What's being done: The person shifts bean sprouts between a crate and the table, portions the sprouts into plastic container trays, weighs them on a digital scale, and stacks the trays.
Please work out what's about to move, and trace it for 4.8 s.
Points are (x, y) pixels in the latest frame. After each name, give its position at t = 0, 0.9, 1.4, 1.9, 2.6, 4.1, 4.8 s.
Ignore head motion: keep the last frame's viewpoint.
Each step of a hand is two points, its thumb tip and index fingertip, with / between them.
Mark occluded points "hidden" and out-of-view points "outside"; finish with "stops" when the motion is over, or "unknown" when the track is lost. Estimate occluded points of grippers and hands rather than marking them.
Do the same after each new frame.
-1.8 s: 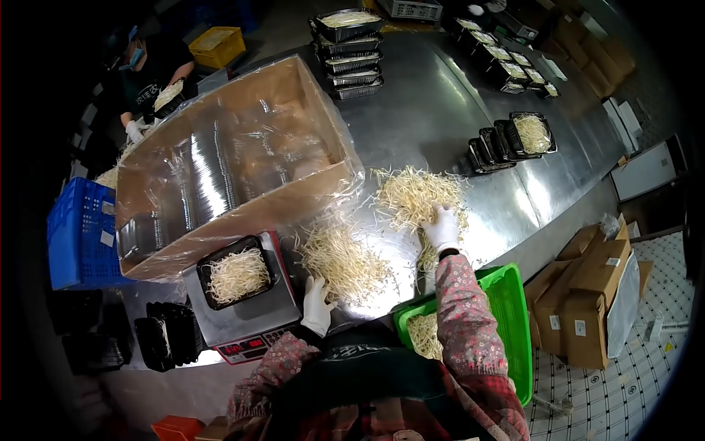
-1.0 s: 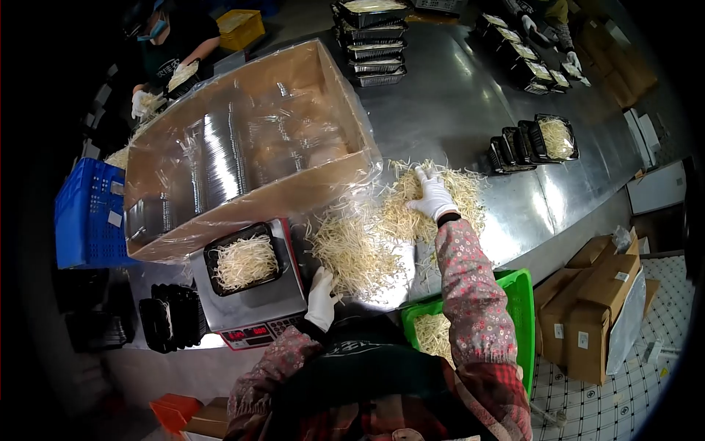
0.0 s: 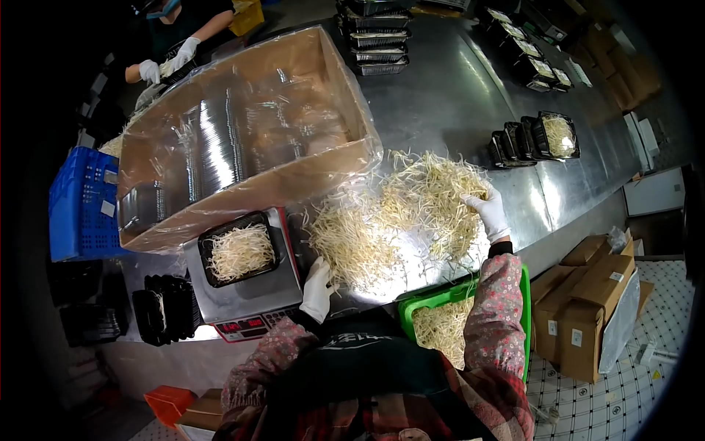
small bunch of bean sprouts: (351, 241) (361, 236) (368, 229) (354, 231) (348, 227) (228, 256) (239, 252)
left hand: (326, 264)/(321, 257) (367, 277)/(369, 269) (365, 252)/(377, 215) (356, 258)/(379, 245) (357, 273)/(353, 257) (215, 262)/(204, 240) (240, 268)/(234, 241)
right hand: (460, 199)/(464, 180) (400, 236)/(409, 203) (394, 261)/(390, 212) (412, 236)/(422, 211) (376, 252)/(386, 215) (226, 278)/(208, 240) (270, 252)/(261, 230)

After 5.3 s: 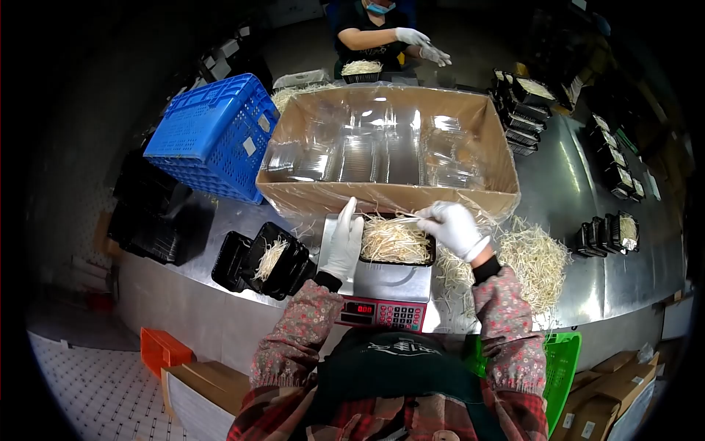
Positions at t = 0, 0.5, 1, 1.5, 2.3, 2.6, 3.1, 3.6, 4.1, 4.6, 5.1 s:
black plastic tray of bean sprouts: (395, 239) (396, 241) (398, 240) (374, 260) (384, 249) stops
loose heap of bean sprouts: (532, 265) (532, 265) (532, 265) (532, 265) (532, 265) (532, 265) (540, 259) (543, 256) (539, 268) (518, 271) (512, 274)
left hand: (365, 221)/(357, 201) (376, 236)/(370, 216) (397, 241)/(395, 229) (368, 259)/(365, 239) (395, 260)/(395, 234) (463, 291)/(471, 250) (519, 282)/(541, 255) (544, 246)/(554, 238) (522, 276)/(536, 267) (471, 276)/(484, 258) (470, 302)/(490, 268)
right hand: (421, 225)/(422, 218) (413, 235)/(408, 220) (397, 239)/(406, 227) (361, 206)/(364, 213) (395, 256)/(408, 228) (471, 292)/(493, 264) (534, 292)/(554, 272) (550, 262)/(562, 243) (542, 287)/(547, 272) (540, 288)/(543, 275) (510, 298)/(530, 266)

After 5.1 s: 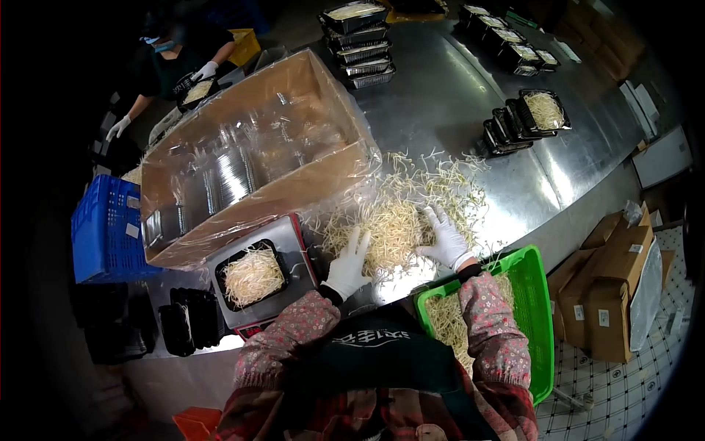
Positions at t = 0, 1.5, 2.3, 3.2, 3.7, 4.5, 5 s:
black plastic tray of bean sprouts: (251, 276) (251, 276) (251, 276) (243, 285) (237, 288) (244, 281) (232, 290)
loose heap of bean sprouts: (398, 229) (400, 227) (378, 234) (372, 238) stops
left hand: (370, 275)/(373, 232) (337, 274)/(317, 247) (288, 365)/(291, 349) (231, 293)/(223, 277) (185, 302)/(180, 288) (257, 288)/(238, 261) (241, 312)/(201, 277)
right hand: (415, 251)/(425, 205) (389, 252)/(398, 234) (378, 238)/(382, 228) (247, 284)/(232, 271) (328, 222)/(324, 212) (274, 268)/(281, 261) (240, 282)/(234, 264)

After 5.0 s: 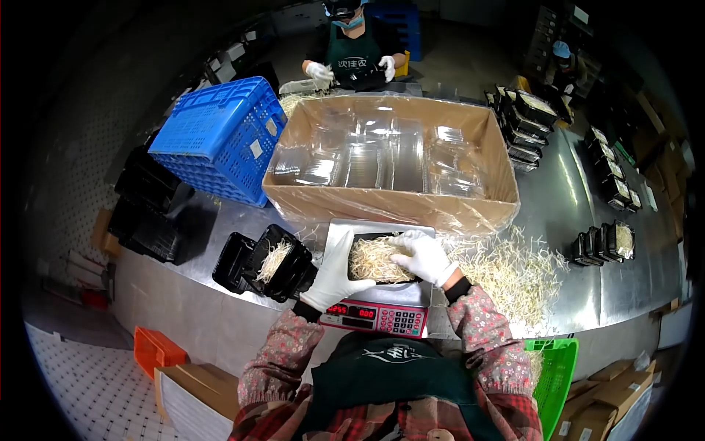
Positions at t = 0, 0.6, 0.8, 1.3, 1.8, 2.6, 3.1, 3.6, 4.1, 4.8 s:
clear plastic lid: hidden hidden hidden (457, 180) (457, 181) (482, 172) (456, 166) (339, 236) (280, 252) (287, 269)
left hand: (373, 283)/(353, 231) (396, 266)/(391, 238) (399, 273)/(391, 240) (352, 257)/(341, 236) (371, 275)/(352, 230) (398, 268)/(395, 241) (337, 251)/(334, 233) (294, 234)/(323, 220) (273, 253)/(271, 239) (264, 256)/(265, 240)
right hand: (394, 256)/(394, 239) (377, 254)/(393, 247) (393, 240)/(401, 236) (479, 181)/(480, 180) (485, 194)/(488, 193) (514, 170)/(516, 170) (491, 177)/(494, 177) (405, 249)/(400, 244) (394, 253)/(401, 251) (492, 256)/(496, 248)

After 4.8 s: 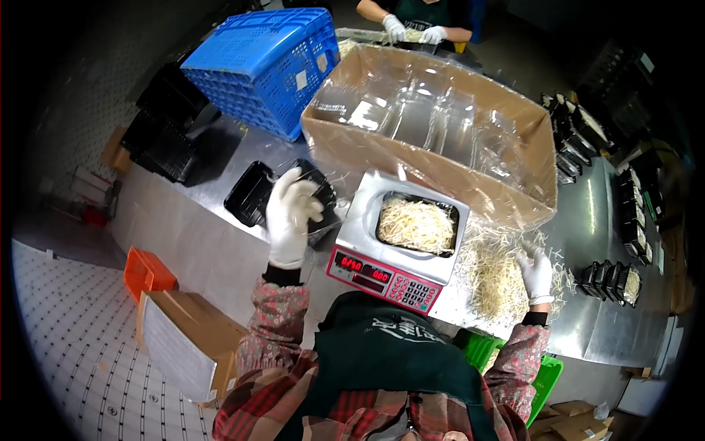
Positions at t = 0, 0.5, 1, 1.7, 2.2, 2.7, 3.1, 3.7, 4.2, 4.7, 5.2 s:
black plastic tray of bean sprouts: (418, 225) (418, 225) (418, 225) (418, 225) (418, 225) (415, 225) (417, 228) (422, 227) (423, 234) (420, 232) (581, 284)
clear plastic lid: (319, 209) (372, 208) (431, 224) (427, 224) (425, 244) (417, 223) (418, 227) (424, 226) (424, 233) (422, 231) (582, 283)
left hand: (296, 188)/(300, 172) (334, 196)/(336, 184) (381, 222)/(384, 210) (399, 225)/(394, 217) (401, 247)/(404, 231) (391, 195)/(389, 191) (391, 200)/(395, 200) (405, 281)/(412, 272) (415, 189)/(416, 184) (409, 200)/(404, 203) (525, 278)/(527, 256)
right hand: (521, 253)/(526, 247) (445, 258)/(446, 255) (482, 225)/(473, 219) (446, 241)/(452, 212) (457, 268)/(450, 255) (450, 207)/(451, 205) (446, 205)/(449, 210) (470, 208)/(464, 211) (447, 198)/(446, 199) (487, 213)/(475, 223) (588, 300)/(587, 309)

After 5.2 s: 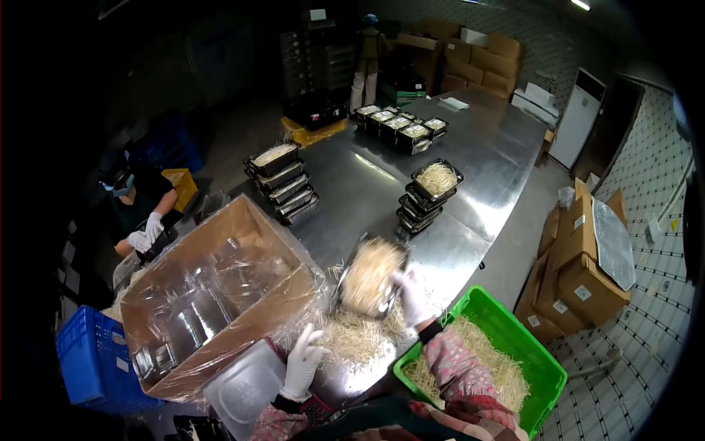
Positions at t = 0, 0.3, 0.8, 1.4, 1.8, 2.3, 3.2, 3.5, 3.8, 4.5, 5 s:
black plastic tray of bean sprouts: (372, 277) (443, 162) (428, 164) (438, 166) (446, 175) (429, 159) (442, 167) (445, 167) (448, 168) stops
clear plastic lid: (372, 276) (443, 160) (427, 162) (438, 164) (446, 173) (429, 157) (443, 166) (445, 166) (449, 166) stops
left hand: (319, 349)/(309, 330) (322, 338)/(326, 331) (323, 334)/(326, 328) (304, 343)/(305, 334) (257, 378)/(257, 370) (260, 383)/(259, 377) (274, 370)/(274, 362) (272, 373)/(272, 365) (270, 378)/(270, 370) (265, 391)/(261, 384) (264, 399)/(263, 392)
right hand: (394, 273)/(404, 277) (458, 161)/(460, 167) (429, 160)/(430, 153) (441, 159)/(440, 150) (447, 167)/(446, 157) (414, 157)/(418, 149) (441, 156)/(441, 151) (447, 155)/(446, 150) (463, 162)/(464, 157) (451, 187)/(452, 188) (457, 175)/(457, 181)

